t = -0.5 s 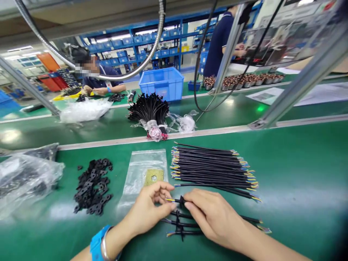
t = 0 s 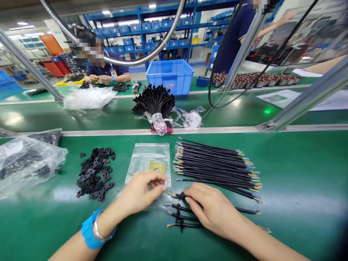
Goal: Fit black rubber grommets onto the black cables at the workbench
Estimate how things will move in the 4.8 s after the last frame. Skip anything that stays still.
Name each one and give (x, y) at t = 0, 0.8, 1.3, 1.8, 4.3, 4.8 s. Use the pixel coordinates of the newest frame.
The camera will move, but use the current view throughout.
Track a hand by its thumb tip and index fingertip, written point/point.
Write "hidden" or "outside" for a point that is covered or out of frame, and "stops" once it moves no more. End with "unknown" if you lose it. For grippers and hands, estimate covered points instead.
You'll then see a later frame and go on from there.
black cable: (215, 204) (209, 210) (209, 210) (209, 210) hidden hidden
black rubber grommet: (183, 196) (180, 202) (180, 202) (180, 202) hidden hidden
black cable: (220, 186) (223, 191) (231, 190) (225, 192) hidden hidden
black rubber grommet: hidden hidden (140, 161) (162, 174) hidden hidden
left hand: (164, 187)/(167, 182) (111, 161)/(111, 162) (141, 164)/(142, 157) (161, 176)/(164, 177) unknown
right hand: (190, 198)/(185, 199) (201, 181)/(202, 188) (205, 180)/(201, 183) (200, 187)/(196, 192) unknown

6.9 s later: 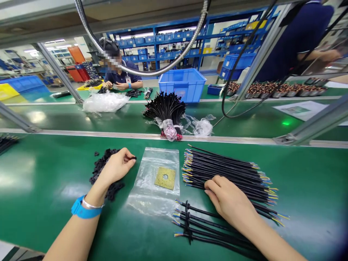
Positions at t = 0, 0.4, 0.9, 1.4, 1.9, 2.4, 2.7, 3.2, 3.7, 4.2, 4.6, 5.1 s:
black cable: (239, 199) (236, 197) (238, 206) (229, 205) (233, 208) (235, 208) (236, 209) (237, 212) (238, 220) (240, 238) (227, 220) (228, 215)
black rubber grommet: (134, 157) (169, 178) (176, 184) (178, 188) (182, 189) (180, 187) (181, 188) (181, 191) (189, 203) (195, 224) (194, 211) (193, 205)
left hand: (136, 160)/(133, 159) (166, 178)/(170, 177) (173, 184)/(175, 175) (179, 187)/(171, 179) (179, 191)/(176, 183) (178, 188)/(173, 182) (177, 193)/(176, 187) (176, 196)/(177, 191) (188, 210)/(192, 201) (199, 229)/(198, 226) (202, 221)/(194, 215) (157, 181)/(156, 166)
right hand: (210, 188)/(208, 191) (213, 186)/(209, 187) (205, 198)/(199, 194) (205, 196)/(199, 195) (207, 202)/(200, 200) (209, 202)/(203, 198) (210, 202)/(204, 199) (213, 204)/(206, 202) (211, 214)/(205, 213) (208, 222)/(205, 237) (208, 216)/(204, 225) (202, 206)/(199, 210)

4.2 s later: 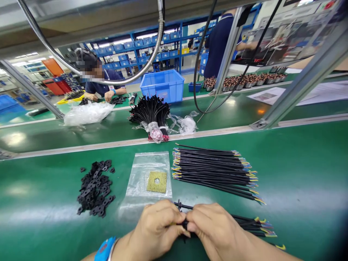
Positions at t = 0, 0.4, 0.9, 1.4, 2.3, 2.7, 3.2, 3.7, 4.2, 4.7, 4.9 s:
black cable: (223, 228) (212, 213) (214, 208) (209, 211) (209, 211) hidden hidden hidden hidden hidden hidden
black rubber grommet: (185, 223) (184, 211) (183, 204) (179, 207) hidden hidden hidden hidden hidden hidden hidden
black cable: (217, 188) (217, 188) (217, 188) (217, 188) (214, 190) (215, 194) (215, 199) (212, 204) (217, 219) (212, 209) (211, 210)
black rubber grommet: hidden hidden hidden hidden (162, 184) (164, 186) (166, 188) (170, 197) (182, 218) (183, 204) (183, 204)
left hand: (188, 228)/(187, 225) (190, 219)/(184, 214) (146, 187)/(145, 172) (112, 172)/(114, 173) (158, 184)/(164, 184) (162, 189)/(167, 186) (166, 188)/(160, 187) (177, 207)/(171, 192) (190, 225)/(192, 215) (176, 207)/(177, 192) (176, 208)/(176, 194)
right hand: (195, 219)/(195, 235) (195, 213)/(193, 222) (191, 204)/(189, 209) (196, 188)/(192, 187) (197, 187)/(195, 190) (196, 191)/(189, 190) (195, 194)/(188, 195) (194, 204)/(188, 204) (194, 219)/(193, 229) (191, 206)/(187, 209) (191, 208)/(188, 212)

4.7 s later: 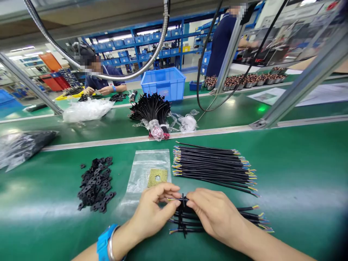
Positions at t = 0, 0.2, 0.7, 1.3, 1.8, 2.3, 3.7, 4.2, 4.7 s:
black cable: hidden hidden hidden (215, 182) (215, 180) (215, 180) (218, 200) (217, 202) (213, 204)
black rubber grommet: hidden hidden hidden hidden hidden (145, 167) (169, 186) (175, 192) (169, 187)
left hand: (177, 203)/(178, 189) (177, 205)/(177, 191) (177, 205)/(176, 193) (112, 169)/(114, 167) (110, 169)/(112, 170) (145, 168)/(145, 164) (170, 188)/(167, 182) (176, 199)/(173, 186) (170, 194)/(167, 182)
right hand: (191, 202)/(188, 205) (191, 204)/(189, 208) (191, 204)/(190, 208) (191, 194)/(191, 197) (200, 176)/(198, 177) (201, 176)/(199, 177) (196, 196)/(179, 185) (195, 199)/(183, 189) (196, 202)/(182, 194)

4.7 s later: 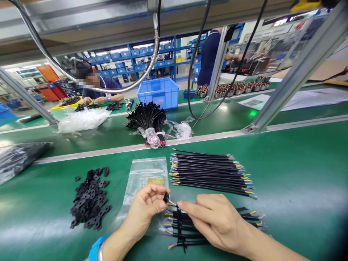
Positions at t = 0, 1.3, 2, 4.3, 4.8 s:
black cable: (209, 212) (217, 213) (216, 216) (222, 221) (221, 220)
black rubber grommet: (166, 197) (169, 205) (168, 203) hidden hidden
left hand: (168, 204)/(164, 192) (172, 213)/(169, 200) (172, 209)/(168, 199) unknown
right hand: (194, 212)/(179, 204) (199, 211)/(184, 201) (197, 215)/(182, 206) (192, 221)/(199, 228) (191, 222)/(192, 222)

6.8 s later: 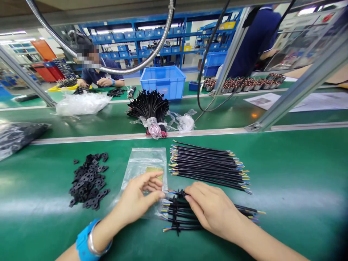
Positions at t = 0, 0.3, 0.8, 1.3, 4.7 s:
black cable: (212, 202) (211, 204) (208, 203) (202, 201) hidden
black cable: (211, 181) (211, 181) (211, 181) (214, 188) (212, 217)
left hand: (164, 195)/(164, 175) (141, 171)/(141, 167) (114, 170)/(117, 165) (104, 170)/(110, 169) (175, 209)/(183, 199)
right hand: (189, 197)/(187, 200) (184, 197)/(186, 204) (186, 195)/(182, 195) (192, 181)/(194, 185) (186, 206)/(185, 212)

